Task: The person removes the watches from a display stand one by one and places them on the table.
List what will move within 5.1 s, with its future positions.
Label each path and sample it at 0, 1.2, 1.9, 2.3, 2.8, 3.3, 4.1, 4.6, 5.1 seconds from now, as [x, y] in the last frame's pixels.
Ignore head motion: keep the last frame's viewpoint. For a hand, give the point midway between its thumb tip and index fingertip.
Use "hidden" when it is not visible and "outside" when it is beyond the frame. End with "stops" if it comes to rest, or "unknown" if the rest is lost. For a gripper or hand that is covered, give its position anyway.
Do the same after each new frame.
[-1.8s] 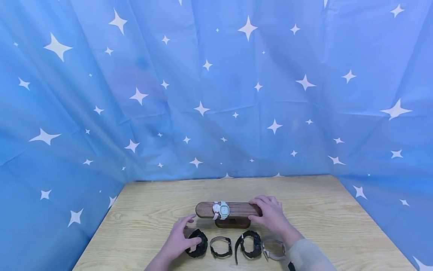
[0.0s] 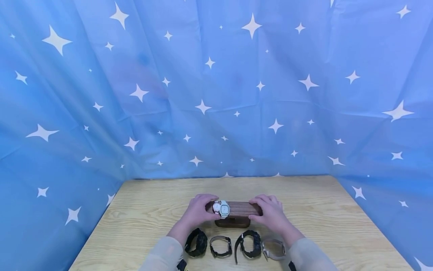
pink-strap watch with round white dial: [216, 208] [209, 207] [205, 207] [202, 207] [201, 208] [200, 207] [197, 207] [195, 208] [190, 212]
left hand: [225, 208] [218, 208] [214, 210] [210, 209] [209, 209] [208, 209] [204, 208] [202, 208] [198, 213]

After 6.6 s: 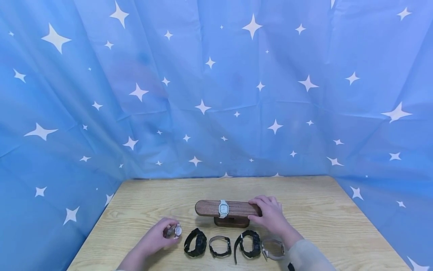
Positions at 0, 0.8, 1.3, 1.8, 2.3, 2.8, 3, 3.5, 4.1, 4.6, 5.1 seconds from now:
pink-strap watch with round white dial: [175, 231] [174, 236] stops
left hand: [184, 234] [184, 240] [187, 227] [194, 219] [204, 208] [215, 204] [219, 204] [227, 210] stops

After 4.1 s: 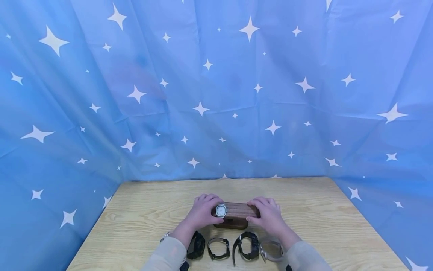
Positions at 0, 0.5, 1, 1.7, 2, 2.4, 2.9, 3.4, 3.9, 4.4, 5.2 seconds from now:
pale mint digital watch with square face: [221, 211] [220, 210] [220, 210] [216, 210] [213, 209] [207, 208] [203, 208] [203, 208] [205, 208] [204, 208] [195, 207]
left hand: [229, 213] [228, 212] [229, 212] [225, 211] [222, 210] [214, 210] [211, 210] [212, 209] [211, 210] [209, 210] [200, 208]

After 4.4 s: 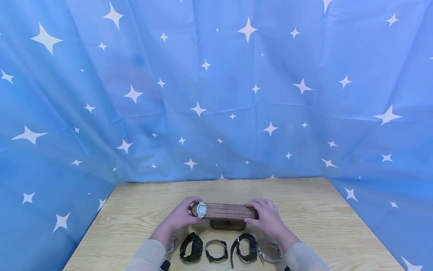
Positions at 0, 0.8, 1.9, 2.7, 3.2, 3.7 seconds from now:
pale mint digital watch with square face: [202, 210] [193, 209] [174, 215] [163, 224] [160, 228] [158, 236]
left hand: [207, 211] [198, 210] [180, 216] [170, 225] [166, 231] [163, 238]

